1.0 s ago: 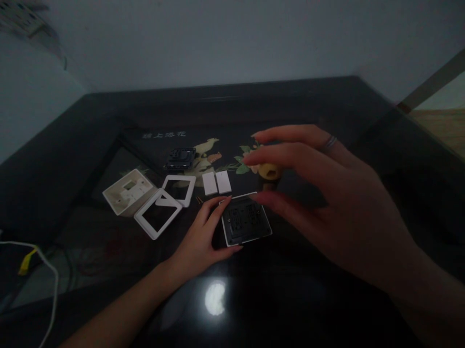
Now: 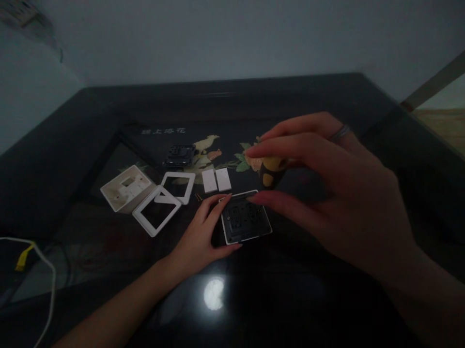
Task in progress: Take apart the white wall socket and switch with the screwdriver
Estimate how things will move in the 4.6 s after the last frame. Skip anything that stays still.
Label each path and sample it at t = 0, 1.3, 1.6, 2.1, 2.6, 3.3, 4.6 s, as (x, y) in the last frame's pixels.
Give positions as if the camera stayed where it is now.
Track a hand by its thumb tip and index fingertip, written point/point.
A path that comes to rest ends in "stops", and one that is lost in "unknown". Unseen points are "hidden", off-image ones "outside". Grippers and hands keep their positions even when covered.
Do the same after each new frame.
right hand: (260, 180)/(245, 153) (267, 173)/(247, 139) (256, 179)/(253, 158) (257, 179)/(250, 159) (260, 177)/(253, 154) (282, 177)/(252, 145) (269, 174)/(253, 141)

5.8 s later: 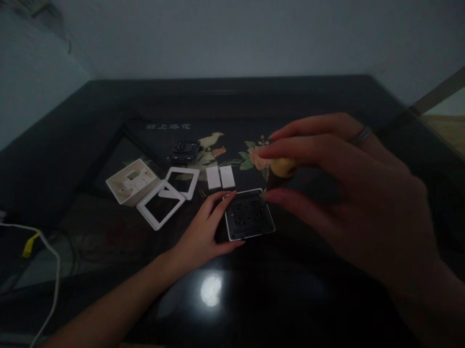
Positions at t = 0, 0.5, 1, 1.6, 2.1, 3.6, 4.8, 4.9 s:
right hand: (270, 181)/(259, 151) (267, 175)/(262, 153) (269, 177)/(259, 149) (286, 176)/(257, 148) (284, 172)/(261, 136) (288, 177)/(259, 134) (271, 178)/(256, 148) (272, 175)/(257, 148)

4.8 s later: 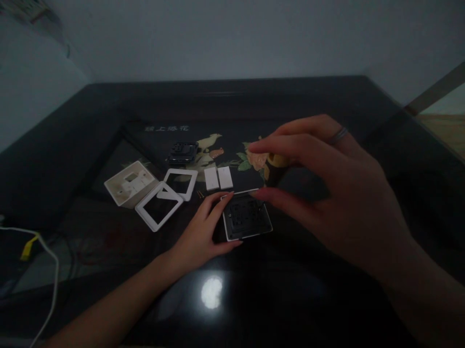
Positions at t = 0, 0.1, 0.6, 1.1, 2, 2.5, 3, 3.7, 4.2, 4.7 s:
yellow and black screwdriver: (276, 169) (279, 170) (280, 171) (275, 171) (274, 171) (272, 175) (272, 171) (280, 162) (242, 212) (175, 168)
black socket module in white box: (247, 215) (247, 215) (247, 215) (247, 215) (247, 215) (247, 215) (247, 215) (250, 222) (254, 258) (250, 225)
left hand: (238, 240)/(236, 194) (239, 240)/(236, 193) (238, 240)/(235, 194) (237, 239)/(236, 193) (237, 239)/(236, 193) (238, 240)/(235, 194) (238, 240)/(236, 194) (243, 254)/(239, 197) (233, 213)/(241, 187) (175, 170)/(164, 123)
right hand: (265, 178)/(250, 149) (267, 175)/(251, 149) (265, 174)/(254, 151) (262, 177)/(246, 150) (262, 178)/(249, 151) (257, 181)/(245, 158) (260, 179)/(248, 150) (268, 170)/(267, 129) (223, 246)/(263, 182) (255, 238)/(256, 198)

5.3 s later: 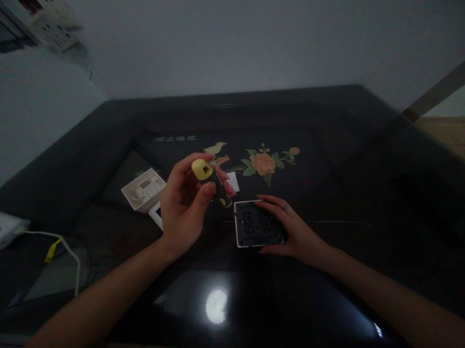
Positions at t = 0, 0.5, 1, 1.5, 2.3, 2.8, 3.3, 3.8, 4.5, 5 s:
yellow and black screwdriver: (213, 182) (214, 184) (215, 186) (233, 195) (239, 192) (233, 184) (235, 187) (231, 187) (238, 195) (236, 184)
left hand: (213, 186)/(211, 159) (216, 189)/(214, 162) (219, 192)/(214, 163) (233, 212)/(240, 173) (248, 202)/(273, 164) (230, 201)/(255, 147) (234, 199)/(255, 153) (236, 199)/(256, 150) (254, 211)/(259, 177) (242, 201)/(264, 155)

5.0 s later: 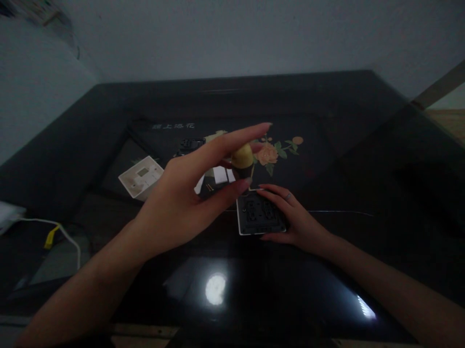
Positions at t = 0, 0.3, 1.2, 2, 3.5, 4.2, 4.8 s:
yellow and black screwdriver: (243, 166) (237, 174) (237, 173) (239, 171) (237, 168) (236, 166) (231, 176)
left hand: (248, 186)/(275, 132) (255, 189)/(263, 149) (248, 187)/(263, 149) (247, 190)/(274, 131) (245, 188)/(264, 140) (247, 188)/(264, 132) (239, 196)/(264, 131)

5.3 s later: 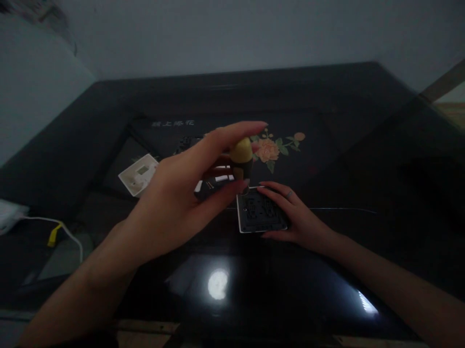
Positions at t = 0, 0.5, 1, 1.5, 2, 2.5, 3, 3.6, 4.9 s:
yellow and black screwdriver: (241, 163) (235, 158) (234, 164) (234, 169) (231, 163) (229, 161) (234, 169) (229, 168) (225, 171)
left hand: (244, 185)/(264, 135) (236, 175)/(260, 119) (236, 182)/(256, 118) (239, 187)/(259, 128) (235, 179)/(250, 125) (234, 179)/(251, 122) (246, 191)/(261, 138) (245, 191)/(258, 134) (228, 192)/(255, 127)

